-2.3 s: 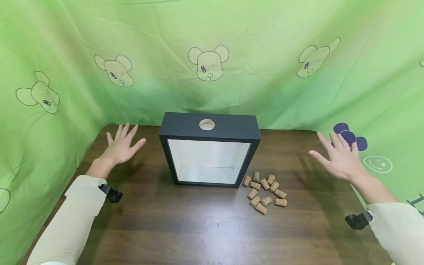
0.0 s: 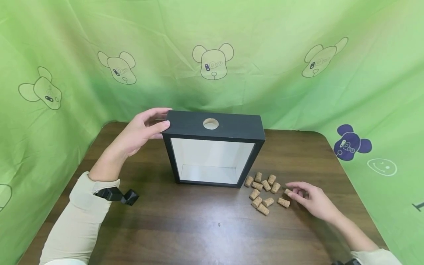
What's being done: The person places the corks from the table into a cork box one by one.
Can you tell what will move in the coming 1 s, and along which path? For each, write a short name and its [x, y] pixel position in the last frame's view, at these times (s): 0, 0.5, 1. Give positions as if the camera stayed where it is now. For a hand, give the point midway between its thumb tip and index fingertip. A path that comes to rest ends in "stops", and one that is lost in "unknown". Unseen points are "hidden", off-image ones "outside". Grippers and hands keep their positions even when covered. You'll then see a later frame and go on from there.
tan wine cork: [289, 193] [296, 175] [294, 151]
right hand: [298, 191] [306, 173] [307, 150]

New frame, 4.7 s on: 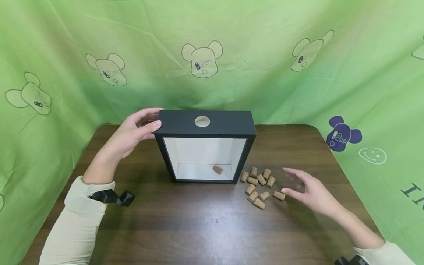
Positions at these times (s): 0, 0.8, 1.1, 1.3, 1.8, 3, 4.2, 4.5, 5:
tan wine cork: [279, 196] [276, 195] [276, 194] [277, 191] [283, 178] [287, 133] [209, 112] [202, 114] [221, 168]
right hand: [294, 180] [285, 195] [284, 194] [284, 190] [291, 178] [299, 134] [220, 112] [212, 114] [227, 110]

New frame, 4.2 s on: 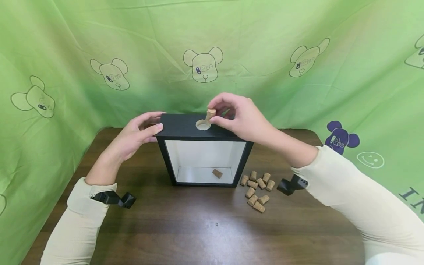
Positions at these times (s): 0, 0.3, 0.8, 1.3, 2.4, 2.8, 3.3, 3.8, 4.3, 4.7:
tan wine cork: [210, 116] [203, 117] [221, 170] stops
tan wine cork: [270, 185] [270, 185] [270, 185] [270, 185] [270, 185] [270, 185] [270, 185] [270, 188] [281, 174] [287, 157]
right hand: [221, 115] [213, 118] [228, 114] [268, 123] [293, 175] [285, 183] [281, 184] [283, 187] [294, 175] [300, 159]

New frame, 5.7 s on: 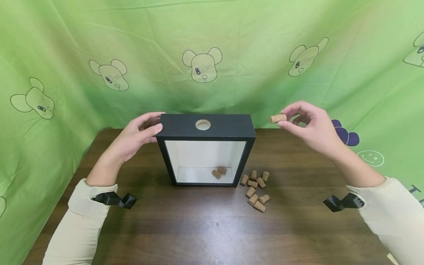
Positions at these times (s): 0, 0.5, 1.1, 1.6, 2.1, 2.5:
tan wine cork: [278, 119] [253, 108] [241, 104] [234, 103] [206, 114] [203, 170]
right hand: [292, 119] [267, 108] [249, 103] [242, 102] [215, 112] [216, 115]

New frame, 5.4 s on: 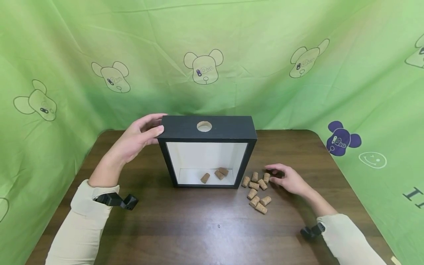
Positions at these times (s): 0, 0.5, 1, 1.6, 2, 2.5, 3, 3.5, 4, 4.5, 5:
tan wine cork: [266, 178] [266, 177] [265, 179] [272, 176] [279, 166] [289, 149] [286, 135] [271, 118] [254, 109] [247, 106] [222, 111]
right hand: [278, 173] [278, 177] [277, 178] [285, 176] [292, 167] [303, 150] [301, 136] [285, 119] [267, 106] [255, 103] [231, 108]

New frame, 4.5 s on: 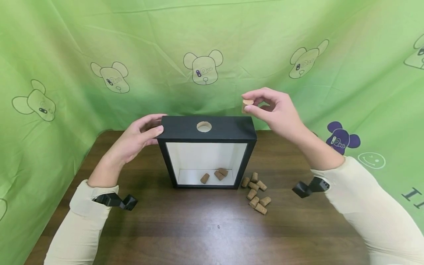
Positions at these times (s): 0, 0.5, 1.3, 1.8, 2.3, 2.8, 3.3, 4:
tan wine cork: [246, 106] [222, 111] [204, 128] [185, 179] stops
right hand: [255, 103] [230, 108] [214, 119] [231, 115] [283, 126] [297, 165] [288, 187] [276, 197]

